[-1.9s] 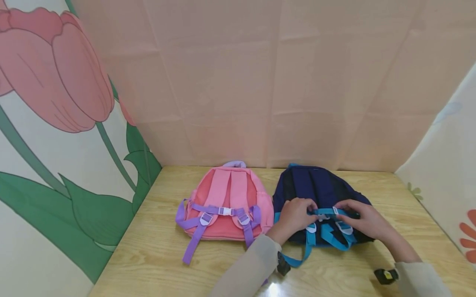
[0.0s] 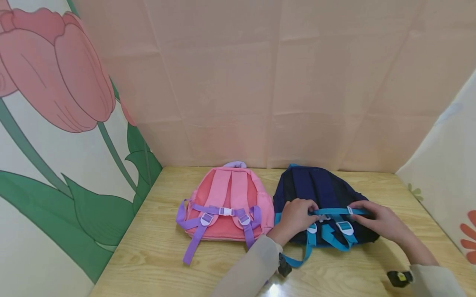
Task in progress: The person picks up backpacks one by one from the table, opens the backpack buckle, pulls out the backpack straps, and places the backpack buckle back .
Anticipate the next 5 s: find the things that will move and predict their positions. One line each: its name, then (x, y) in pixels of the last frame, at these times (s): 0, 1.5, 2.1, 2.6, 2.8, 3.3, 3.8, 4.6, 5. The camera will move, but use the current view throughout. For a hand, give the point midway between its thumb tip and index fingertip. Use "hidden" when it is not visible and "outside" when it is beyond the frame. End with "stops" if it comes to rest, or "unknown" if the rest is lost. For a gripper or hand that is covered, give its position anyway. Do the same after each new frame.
left hand: (328, 214) (330, 215) (329, 214) (302, 212) (287, 210) (255, 210) (238, 211) (229, 211) (231, 212)
right hand: (360, 213) (367, 216) (364, 209) (334, 201) (318, 199) (287, 200) (269, 203) (242, 208) (237, 212)

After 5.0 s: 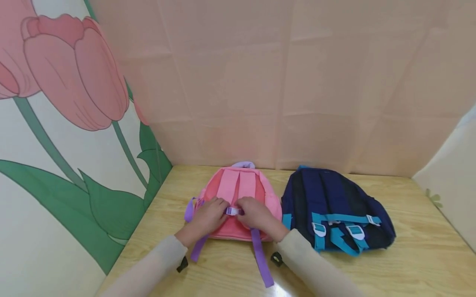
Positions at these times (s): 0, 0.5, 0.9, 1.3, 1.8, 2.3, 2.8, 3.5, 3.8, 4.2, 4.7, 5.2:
pink backpack's purple buckle strap: (232, 211) (231, 211) (231, 210) (231, 210) (231, 208) (229, 207) stops
right hand: (244, 212) (244, 215) (246, 214) (247, 214) (247, 213) (242, 209) (238, 207) (236, 206) stops

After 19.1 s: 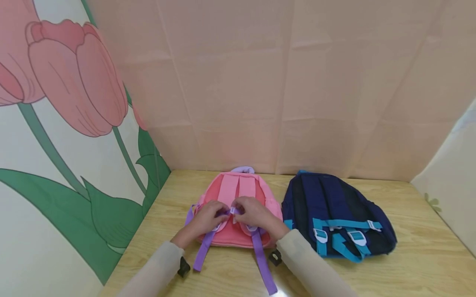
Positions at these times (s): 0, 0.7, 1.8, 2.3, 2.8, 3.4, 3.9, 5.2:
pink backpack's purple buckle strap: (231, 210) (232, 211) (236, 212) (239, 212) (239, 212) (242, 210) (244, 210) (247, 215)
right hand: (241, 213) (243, 214) (248, 215) (251, 215) (254, 215) (256, 214) (260, 213) (270, 218)

